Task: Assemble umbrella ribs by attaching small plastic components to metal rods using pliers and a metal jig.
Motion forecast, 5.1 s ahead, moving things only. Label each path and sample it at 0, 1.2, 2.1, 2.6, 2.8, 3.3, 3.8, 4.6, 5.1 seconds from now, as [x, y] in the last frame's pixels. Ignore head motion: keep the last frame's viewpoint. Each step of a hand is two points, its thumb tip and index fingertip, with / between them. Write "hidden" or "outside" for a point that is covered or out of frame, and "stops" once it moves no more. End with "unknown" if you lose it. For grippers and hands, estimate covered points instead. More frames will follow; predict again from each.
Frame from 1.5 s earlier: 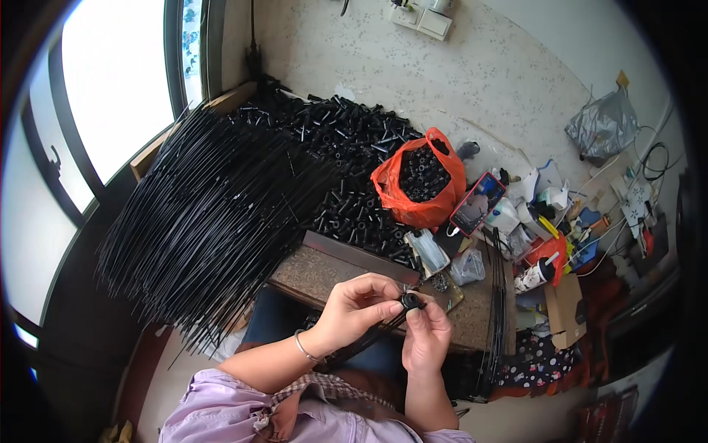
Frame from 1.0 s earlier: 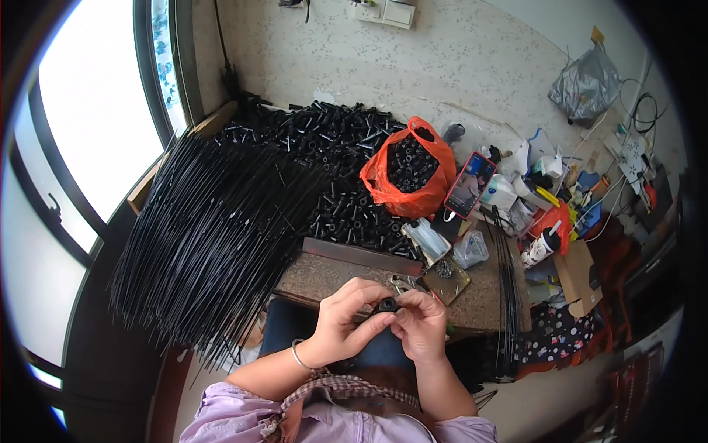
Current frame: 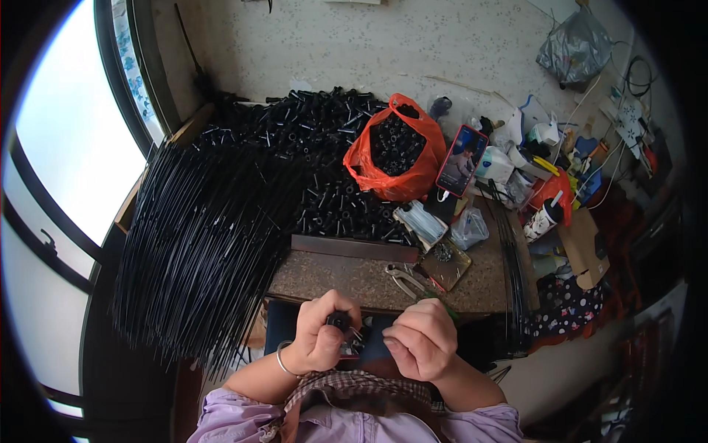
umbrella rib assembly with black plastic hub: [340, 322] [332, 300] [309, 294] [317, 289] [325, 295] [334, 294] [341, 297] [395, 302] [387, 351]
green-handled pliers: [418, 288] [371, 351] [373, 332] [378, 323] [375, 340] [371, 337] [428, 255] [467, 264] [499, 299]
left hand: [334, 333]/[349, 317] [323, 275]/[351, 281] [353, 329]/[334, 282] [365, 324]/[342, 285] [371, 318]/[351, 291] [378, 301]/[367, 289] [385, 313]/[373, 277] [429, 316]/[417, 269] [426, 367]/[415, 299]
right hand: [390, 331]/[394, 327] [407, 375]/[387, 379] [396, 361]/[391, 354] [390, 350]/[390, 337] [384, 369]/[368, 341] [366, 365]/[365, 363] [441, 265]/[446, 255] [422, 296]/[429, 285] [426, 308]/[441, 299]

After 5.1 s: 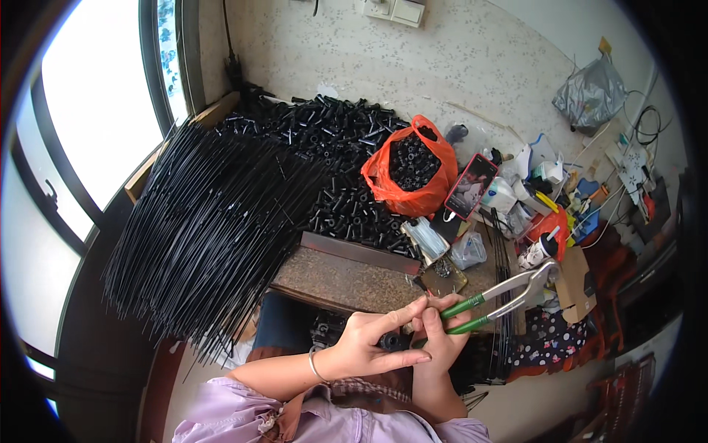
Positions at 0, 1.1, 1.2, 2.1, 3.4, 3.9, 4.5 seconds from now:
umbrella rib assembly with black plastic hub: [391, 341] [371, 316] [361, 309] [332, 288] [331, 298] [503, 274] [496, 263]
green-handled pliers: [496, 302] [457, 273] [451, 268] [381, 331] [392, 294] stops
left hand: [424, 360]/[422, 294] [401, 340]/[408, 274] [391, 333]/[396, 264] [366, 299]/[358, 284] [226, 220]/[268, 170] [323, 274]/[325, 269] [211, 223]/[210, 221]
right hand: [429, 305]/[442, 300] [400, 320]/[417, 300] [406, 320]/[416, 305] [387, 355]/[384, 324] [377, 333]/[391, 298] [502, 306]/[514, 297] [487, 301]/[503, 284]

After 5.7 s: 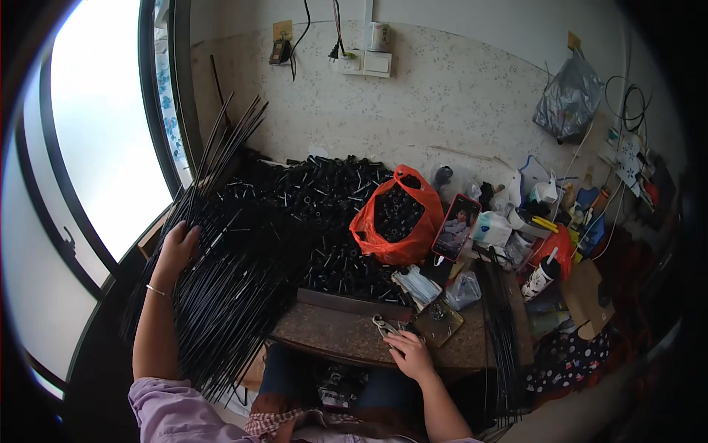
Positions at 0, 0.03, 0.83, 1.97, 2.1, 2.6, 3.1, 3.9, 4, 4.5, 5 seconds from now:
bunch of loose black metal ribs: [201, 199] [205, 196] [361, 242] [269, 231] [299, 236] [368, 331] [368, 330] [353, 322] [355, 321] [343, 312] [339, 295]
single black metal rib: hidden hidden hidden [452, 200] [405, 202] hidden hidden hidden hidden hidden hidden
left hand: [197, 225]/[195, 235] [206, 217]/[203, 226] [366, 251]/[368, 245] [281, 225]/[287, 214] [315, 254]/[320, 235] [373, 351]/[381, 347] [359, 361]/[364, 343] [355, 371]/[370, 362] [358, 369]/[371, 362] [355, 364]/[359, 354] [361, 353]/[370, 346]
right hand: [393, 350]/[386, 341] [393, 351]/[387, 340] [344, 334]/[360, 308] [440, 323]/[429, 324] [409, 319]/[398, 319] [401, 327]/[379, 330] [419, 268]/[374, 271] [387, 292]/[384, 292] [378, 306]/[367, 313] [355, 338]/[348, 327] [410, 279]/[415, 275]

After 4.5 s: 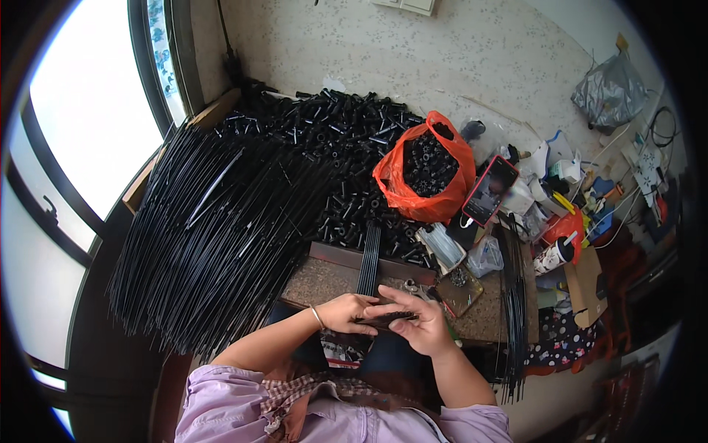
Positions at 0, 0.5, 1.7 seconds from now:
bunch of loose black metal ribs: [368, 277] [372, 263] [373, 270]
left hand: [374, 333]/[378, 321] [398, 336]/[407, 325] [404, 318]/[408, 303]
right hand: [390, 315]/[381, 301] [434, 238]/[439, 233] [426, 314]/[420, 304]

